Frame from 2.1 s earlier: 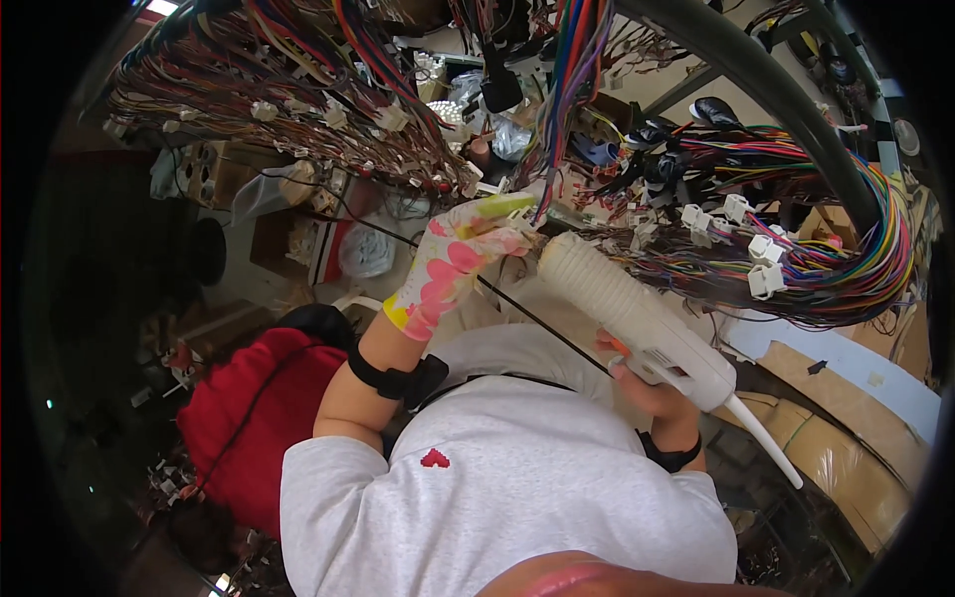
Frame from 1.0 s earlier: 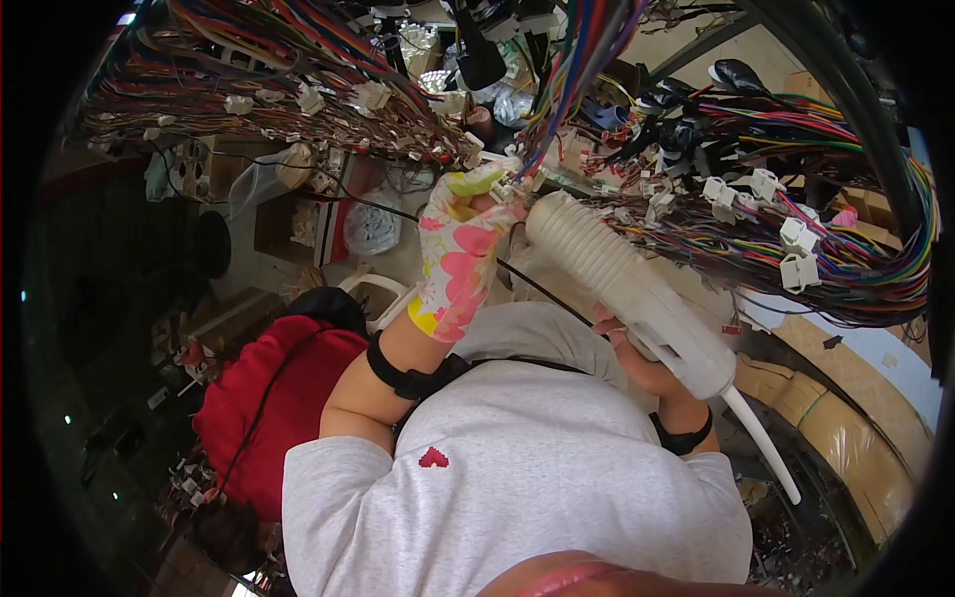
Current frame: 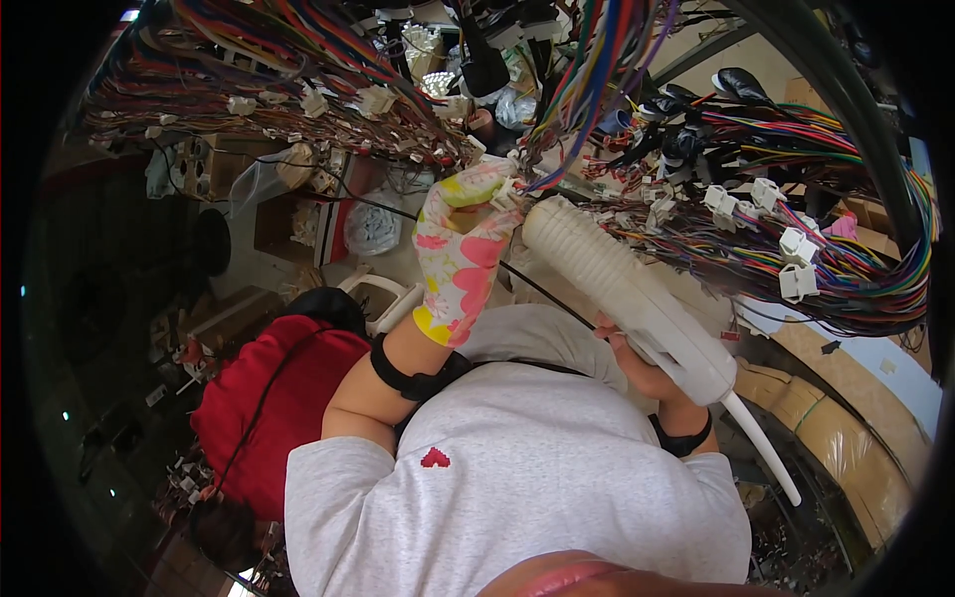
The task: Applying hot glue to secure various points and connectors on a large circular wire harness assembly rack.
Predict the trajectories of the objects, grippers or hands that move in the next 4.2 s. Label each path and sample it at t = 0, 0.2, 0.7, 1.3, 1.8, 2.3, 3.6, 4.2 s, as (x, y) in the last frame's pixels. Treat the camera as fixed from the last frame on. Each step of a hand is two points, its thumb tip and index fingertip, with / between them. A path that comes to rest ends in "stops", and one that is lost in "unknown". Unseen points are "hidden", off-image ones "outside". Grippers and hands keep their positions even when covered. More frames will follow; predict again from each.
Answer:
multicolored wire harness bundle with white connectors: (594, 78) (595, 77) (597, 77) (595, 73) (589, 72) (553, 73) (521, 73) (527, 71)
left hand: (514, 211)/(490, 172) (507, 206)/(493, 165) (509, 207)/(495, 168) (509, 216)/(497, 170) (495, 201)/(499, 163) (482, 196)/(504, 171) (479, 196)/(513, 180) (474, 191)/(510, 177)

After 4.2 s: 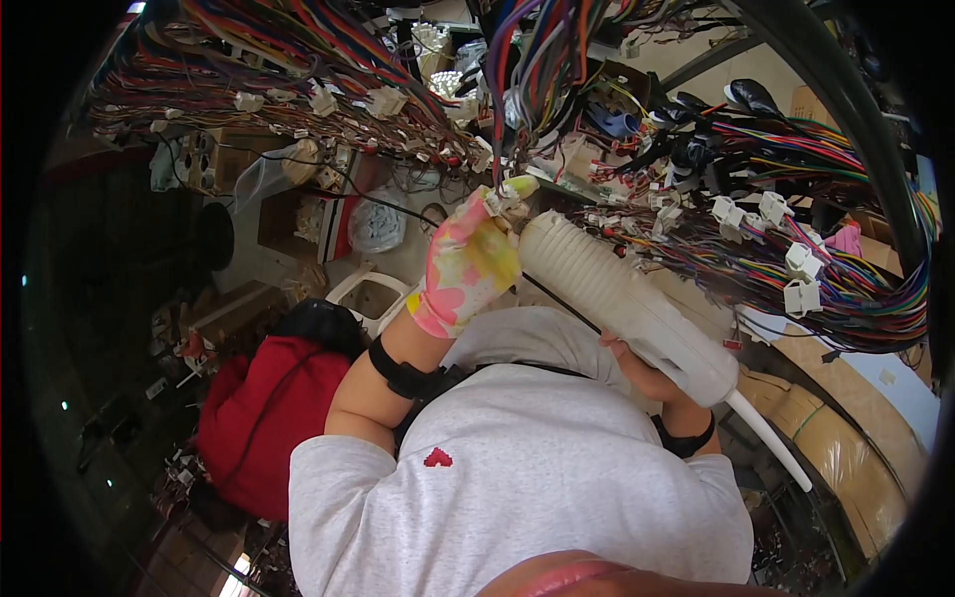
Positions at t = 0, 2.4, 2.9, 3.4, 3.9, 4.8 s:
white hot glue gun: (627, 306) (644, 259) (643, 262) (638, 267) (640, 310) (534, 294)
multicolored wire harness bundle with white connectors: (537, 75) (526, 54) (528, 56) (535, 66) (562, 54) (723, 140)
left hand: (481, 196)/(518, 182) (427, 194)/(455, 182) (439, 188)/(467, 177) (439, 197)/(468, 182) (455, 199)/(479, 196) (518, 215)/(524, 191)
right hand: (614, 356)/(620, 309) (631, 333)/(621, 270) (628, 335)/(624, 269) (630, 335)/(628, 265) (629, 354)/(636, 320) (545, 322)/(531, 287)

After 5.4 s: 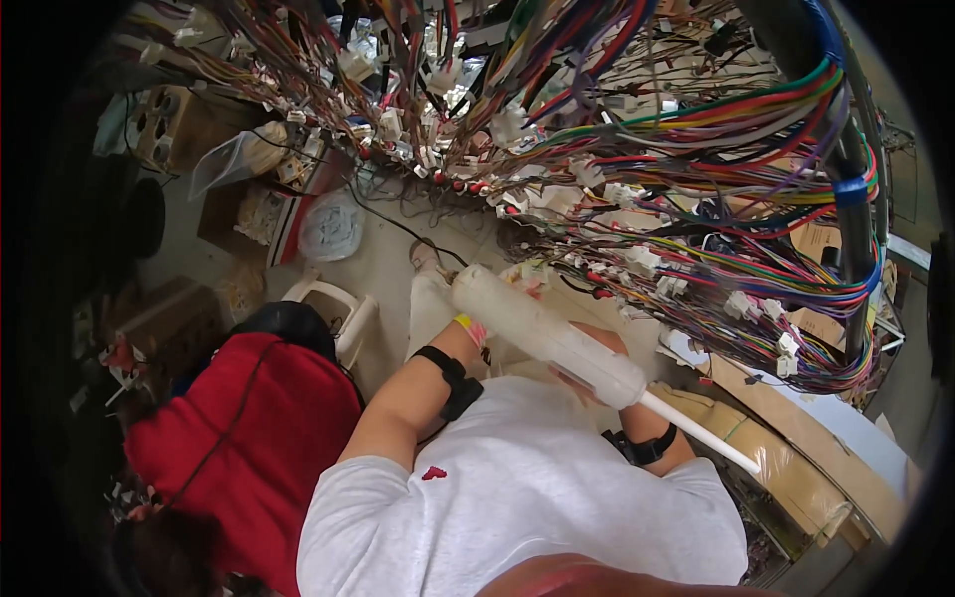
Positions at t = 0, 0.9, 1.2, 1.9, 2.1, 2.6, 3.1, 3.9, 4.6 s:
white hot glue gun: (549, 334) (521, 315) (523, 259) (522, 238) (560, 260) (608, 310) (587, 309) (598, 314) (604, 321)
multicolored wire harness bundle with white connectors: (701, 194) hidden hidden hidden hidden (638, 92) (679, 144) (659, 152) (652, 157)
left hand: (532, 282)/(528, 272) (480, 309)/(494, 298) (498, 310)/(476, 292) (534, 302)/(523, 288) (527, 304)/(525, 288) (491, 305)/(489, 286) (491, 286)/(503, 265) (515, 298)/(521, 270) (515, 297)/(521, 269)
right hand: (551, 369)/(548, 333) (547, 352)/(533, 326) (542, 306)/(522, 277) (551, 291)/(540, 254) (575, 314)/(569, 282) (606, 358)/(604, 320) (590, 357)/(585, 322) (600, 356)/(589, 327) (598, 360)/(597, 342)

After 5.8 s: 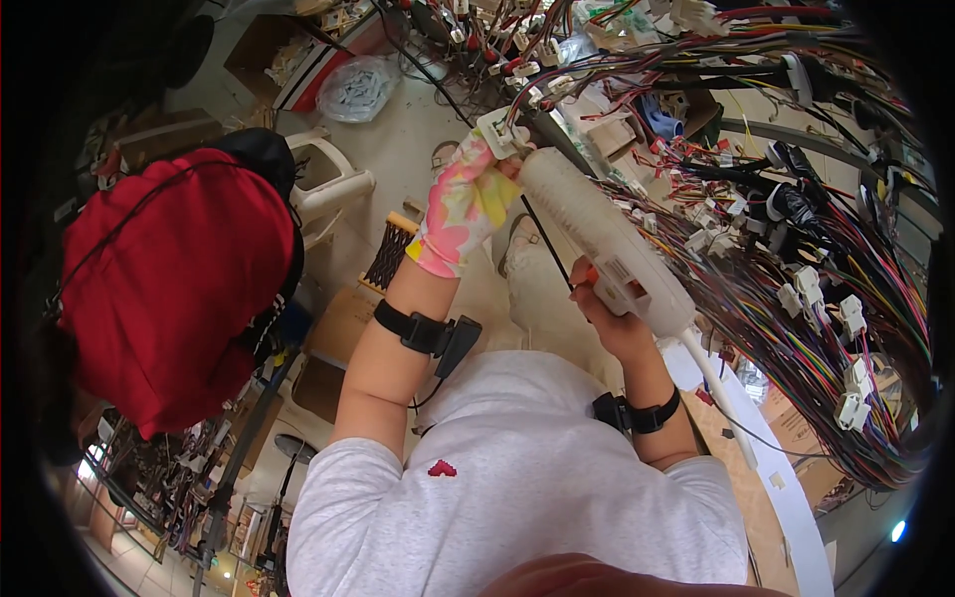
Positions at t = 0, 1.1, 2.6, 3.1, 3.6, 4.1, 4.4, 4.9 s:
left hand: (481, 142)/(507, 124) (486, 150)/(510, 122) (498, 144)/(513, 119) (490, 142)/(514, 122) (483, 143)/(512, 124) (478, 141)/(517, 134) (488, 140)/(526, 136) (491, 143)/(526, 137)

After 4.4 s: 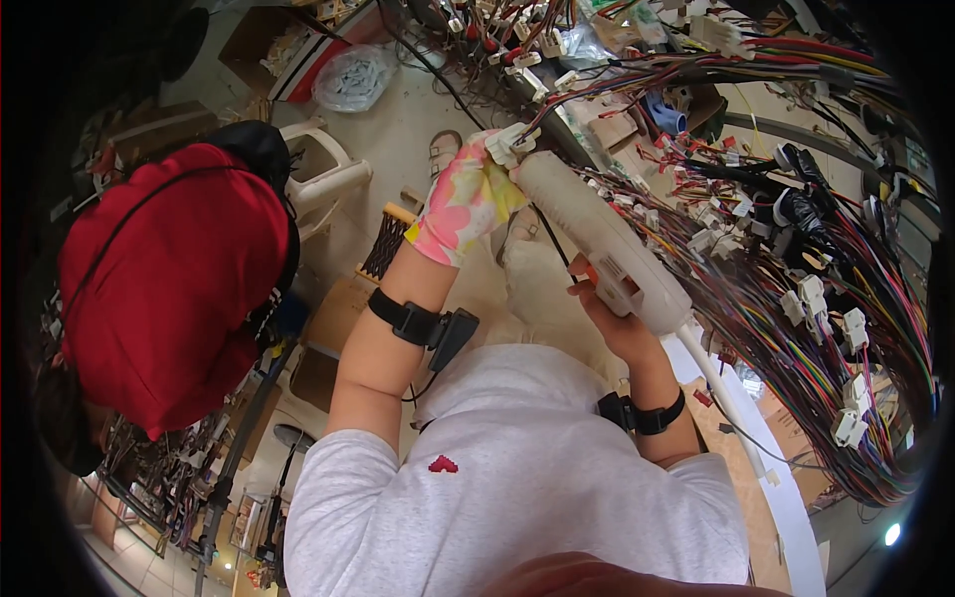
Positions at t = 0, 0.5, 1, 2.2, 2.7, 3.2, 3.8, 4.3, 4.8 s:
white hot glue gun: (603, 242) (609, 240) (607, 241) (612, 244) (607, 249) (616, 249) (617, 249) (633, 249) (625, 228)
multicolored wire harness bundle with white connectors: (724, 70) (722, 67) (721, 65) (721, 67) (722, 66) (721, 59) (724, 62) (782, 69) (775, 105)
left hand: (487, 135)/(527, 130) (491, 137)/(526, 131) (484, 135)/(520, 129) (471, 139)/(507, 138) (473, 145)/(510, 137) (502, 158)/(513, 129) (503, 152)/(505, 119) (532, 117)/(544, 96) (444, 63)/(460, 47)
right hand: (585, 295)/(587, 254) (587, 297)/(589, 256) (585, 299)/(589, 255) (593, 304)/(594, 258) (590, 304)/(589, 267) (593, 306)/(600, 253) (592, 308)/(602, 248) (603, 312)/(622, 249) (585, 292)/(604, 228)

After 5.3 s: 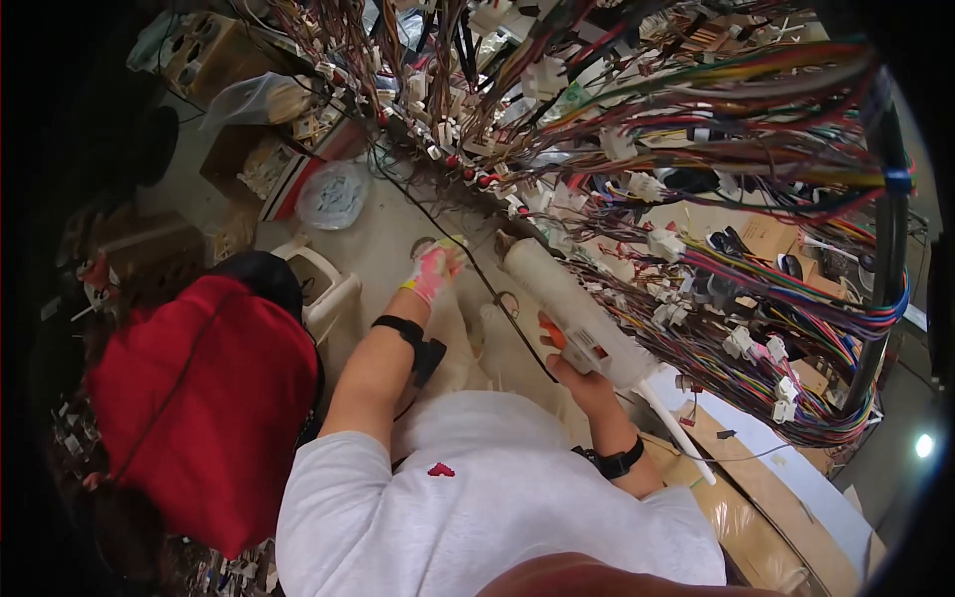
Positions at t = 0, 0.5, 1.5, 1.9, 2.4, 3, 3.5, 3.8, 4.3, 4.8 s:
white hot glue gun: (579, 312) (541, 290) (579, 326) (574, 332) (571, 326) (569, 320) stops
red, yellow and brown wire harness bundle with white connectors: (671, 112) (667, 111) (635, 160) (590, 168) (577, 172) (577, 166) stops
left hand: (446, 243)/(453, 236) (481, 203)/(496, 198) (475, 285)/(482, 265) (492, 277)/(493, 253) (494, 274)/(503, 254) (498, 270)/(503, 246) (496, 265)/(501, 239) (493, 263)/(501, 241) stops
right hand: (549, 361)/(555, 318) (530, 336)/(531, 301) (558, 373)/(558, 335) (563, 375)/(560, 340) (560, 368)/(557, 335) (556, 358)/(554, 327) stops

